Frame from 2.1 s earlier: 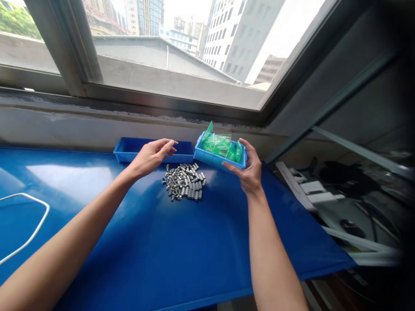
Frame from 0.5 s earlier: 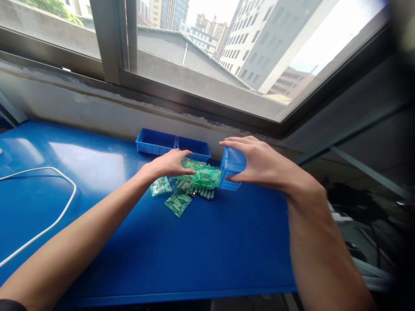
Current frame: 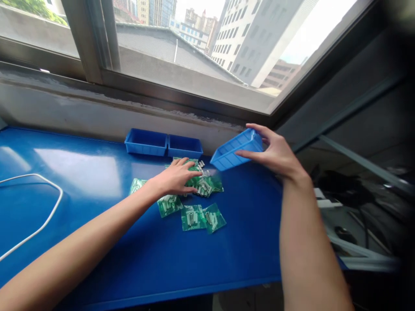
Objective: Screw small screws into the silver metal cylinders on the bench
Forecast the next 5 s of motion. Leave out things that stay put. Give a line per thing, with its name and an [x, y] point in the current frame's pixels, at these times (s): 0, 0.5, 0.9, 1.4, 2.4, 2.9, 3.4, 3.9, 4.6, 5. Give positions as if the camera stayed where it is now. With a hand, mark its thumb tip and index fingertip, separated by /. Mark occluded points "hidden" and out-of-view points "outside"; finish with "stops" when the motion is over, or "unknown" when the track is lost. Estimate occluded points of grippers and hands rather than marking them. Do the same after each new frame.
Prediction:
blue plastic bin: [237, 150] [217, 151] stops
bunch of green plastic bags: [198, 183] [193, 177] [193, 177] [186, 181] [195, 177] [191, 174] [193, 175] [187, 174] [192, 177] [192, 177]
green bag of screws: [137, 186] [137, 186] [137, 186] [137, 186] [137, 186] [137, 186] [137, 186] [137, 186] [166, 166] [187, 164]
green bag of screws: [193, 217] [193, 217] [194, 217] [187, 199] hidden hidden hidden hidden hidden hidden
green bag of screws: [213, 218] [213, 218] [207, 215] [206, 212] [204, 205] hidden hidden hidden hidden hidden
left hand: [196, 190]/[203, 174] [198, 173]/[197, 162] [167, 205]/[157, 186] [173, 204]/[162, 188] [177, 202]/[181, 188] [173, 195]/[179, 188] [173, 169]/[173, 165] [170, 180]/[169, 163] [172, 172]/[171, 167] [190, 171]/[183, 159]
right hand: [237, 151]/[245, 125] [225, 160]/[235, 147] [190, 234]/[189, 191] [192, 206]/[189, 202] [209, 211]/[205, 209] [193, 171]/[195, 167] [213, 162]/[208, 163] [204, 165]/[205, 158] [209, 157]/[206, 154] [192, 168]/[192, 166]

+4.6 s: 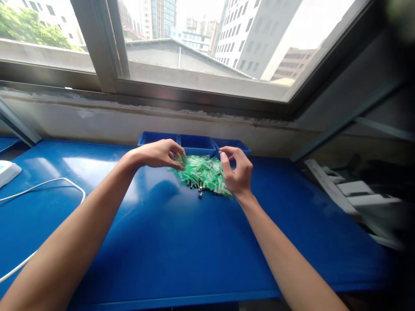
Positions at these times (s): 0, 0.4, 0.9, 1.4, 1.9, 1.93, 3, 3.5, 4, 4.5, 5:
green bag of screws: [180, 160] [200, 156] [209, 154] hidden hidden hidden hidden hidden hidden hidden hidden
green bag of screws: hidden hidden hidden hidden hidden hidden hidden hidden hidden [213, 163] [219, 156]
left hand: [186, 169]/[183, 165] [204, 167]/[196, 156] [203, 159]/[200, 156] [197, 156]/[195, 158] [201, 166]/[197, 160] [201, 166]/[198, 160] [206, 154]/[206, 152] [205, 155]/[205, 153] [204, 152]/[205, 153] [209, 157]/[208, 156] [220, 159]/[210, 161]
right hand: [223, 151]/[219, 149] [205, 163]/[205, 162] [214, 158]/[214, 155] [224, 155]/[222, 161] [210, 162]/[218, 163] [209, 162]/[217, 163] [225, 145]/[222, 151] [223, 146]/[222, 150] [216, 157]/[222, 158] [215, 169]/[218, 159] [225, 157]/[223, 157]

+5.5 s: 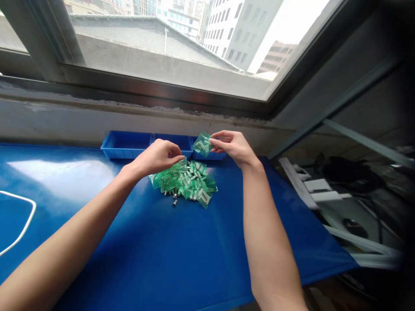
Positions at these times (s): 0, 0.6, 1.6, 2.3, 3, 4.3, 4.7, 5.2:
green bag of screws: hidden hidden [210, 183] [211, 177] [204, 154] hidden hidden hidden
green bag of screws: [204, 199] [204, 199] [204, 199] [204, 199] [204, 199] [210, 173] [202, 162] [210, 146]
left hand: [186, 158]/[182, 160] [186, 171]/[188, 165] [195, 177]/[194, 174] [205, 173]/[201, 166] [197, 152]/[191, 159] [206, 169]/[200, 171] [198, 164]/[191, 168] [192, 163]/[189, 165]
right hand: [208, 139]/[210, 139] [207, 144]/[207, 144] [212, 189]/[215, 181] [219, 181]/[220, 176] [207, 155]/[210, 151] [207, 184]/[209, 178] [207, 167]/[207, 162] [211, 141]/[217, 143]

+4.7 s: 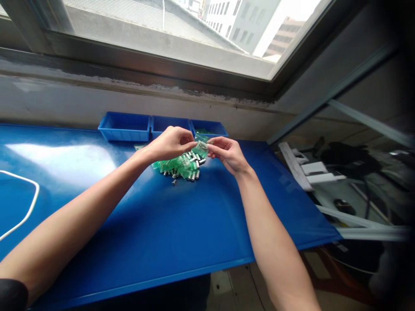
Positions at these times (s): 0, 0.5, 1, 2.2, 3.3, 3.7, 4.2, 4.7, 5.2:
green bag of screws: [202, 143] [210, 128] hidden hidden hidden hidden hidden hidden hidden
green bag of screws: hidden [200, 152] [200, 152] [200, 136] hidden hidden hidden hidden hidden
green bag of screws: hidden hidden hidden hidden [181, 147] [180, 147] [195, 132] [206, 124] hidden
left hand: [198, 144]/[191, 149] [192, 144]/[189, 146] [189, 144]/[187, 146] [201, 147]/[193, 149] [175, 146]/[174, 142] [173, 151]/[175, 144] [197, 136]/[186, 143] [193, 143]/[185, 147] [181, 160]/[177, 158]
right hand: [207, 147]/[207, 144] [211, 123]/[218, 125] [199, 161]/[197, 149] [198, 140]/[200, 134] [184, 139]/[194, 145] [176, 139]/[187, 142] [194, 129]/[202, 133] [204, 121]/[208, 124] [193, 170]/[189, 158]

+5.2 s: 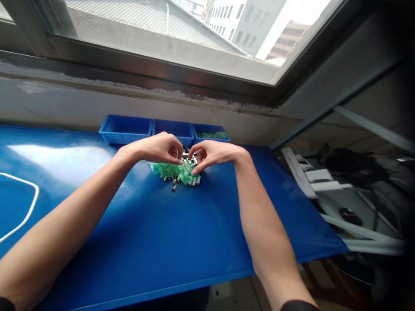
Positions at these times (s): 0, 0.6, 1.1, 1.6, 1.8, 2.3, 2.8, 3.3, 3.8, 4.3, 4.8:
green bag of screws: [188, 173] [189, 166] [199, 152] [213, 122] [201, 131] hidden hidden hidden hidden hidden hidden
green bag of screws: hidden hidden hidden hidden hidden [168, 157] [176, 149] [207, 126] [208, 133] hidden hidden
green bag of screws: hidden hidden hidden hidden hidden hidden hidden hidden [186, 173] [183, 170] [189, 154]
left hand: [181, 165]/[177, 163] [191, 159]/[177, 162] [200, 153]/[188, 157] [183, 146]/[178, 148] [166, 156]/[164, 153] [160, 159]/[158, 156] [173, 155]/[172, 153] [193, 147]/[189, 146] [192, 160]/[190, 160] [177, 162]/[170, 161] [188, 159]/[177, 160]
right hand: [194, 176]/[190, 163] [193, 170]/[200, 164] [206, 154]/[201, 151] [211, 123]/[214, 123] [198, 131]/[202, 133] [168, 173]/[171, 157] [179, 152]/[184, 150] [208, 125]/[215, 125] [215, 131]/[215, 133] [185, 178]/[194, 167] [190, 157]/[197, 159]

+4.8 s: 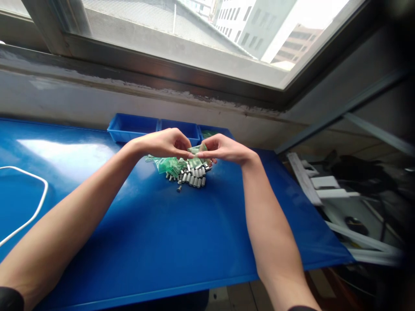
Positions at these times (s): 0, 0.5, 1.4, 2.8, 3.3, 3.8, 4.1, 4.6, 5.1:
green bag of screws: [196, 155] [208, 131] hidden hidden hidden hidden hidden hidden hidden
green bag of screws: hidden hidden [180, 158] [210, 135] hidden hidden hidden hidden hidden
green bag of screws: hidden hidden hidden hidden [176, 152] [177, 152] [177, 153] [188, 142] [219, 125]
left hand: [196, 160]/[184, 161] [195, 154]/[189, 156] [184, 167]/[185, 150] [192, 153]/[191, 152] [172, 152]/[171, 147] [175, 150]/[174, 142] [173, 151]/[171, 144] [187, 140]/[189, 134] [197, 148]/[195, 145]
right hand: [198, 158]/[203, 160] [211, 128]/[212, 125] [202, 138]/[200, 139] [212, 138]/[212, 137] [201, 133]/[201, 135] [182, 156]/[183, 149] [182, 158]/[183, 149] [189, 152]/[190, 144] [224, 125]/[220, 121]

